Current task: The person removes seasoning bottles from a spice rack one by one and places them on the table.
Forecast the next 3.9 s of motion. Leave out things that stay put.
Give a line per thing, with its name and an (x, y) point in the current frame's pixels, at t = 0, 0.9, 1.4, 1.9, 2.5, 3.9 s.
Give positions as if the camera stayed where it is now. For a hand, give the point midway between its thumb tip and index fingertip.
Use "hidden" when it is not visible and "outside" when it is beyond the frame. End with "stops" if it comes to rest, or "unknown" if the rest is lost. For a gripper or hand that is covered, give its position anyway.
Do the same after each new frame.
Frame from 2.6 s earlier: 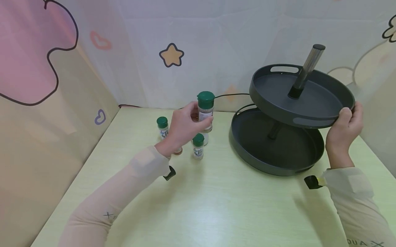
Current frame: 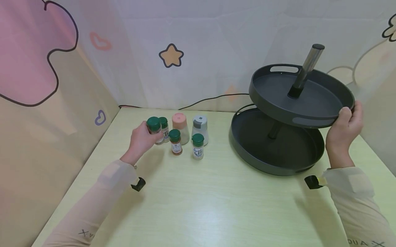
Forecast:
green-capped seasoning bottle: (156, 130) (158, 136) (158, 138) stops
left hand: (161, 130) (163, 137) (163, 138) (163, 140) (163, 140) (159, 122)
right hand: (336, 105) (336, 106) (337, 106) (337, 106) (337, 105) (345, 98)

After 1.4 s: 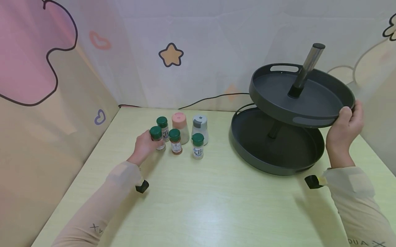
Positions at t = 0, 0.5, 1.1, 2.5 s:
left hand: (163, 138) (163, 139) (163, 139) (159, 122)
right hand: (337, 105) (337, 105) (337, 105) (345, 98)

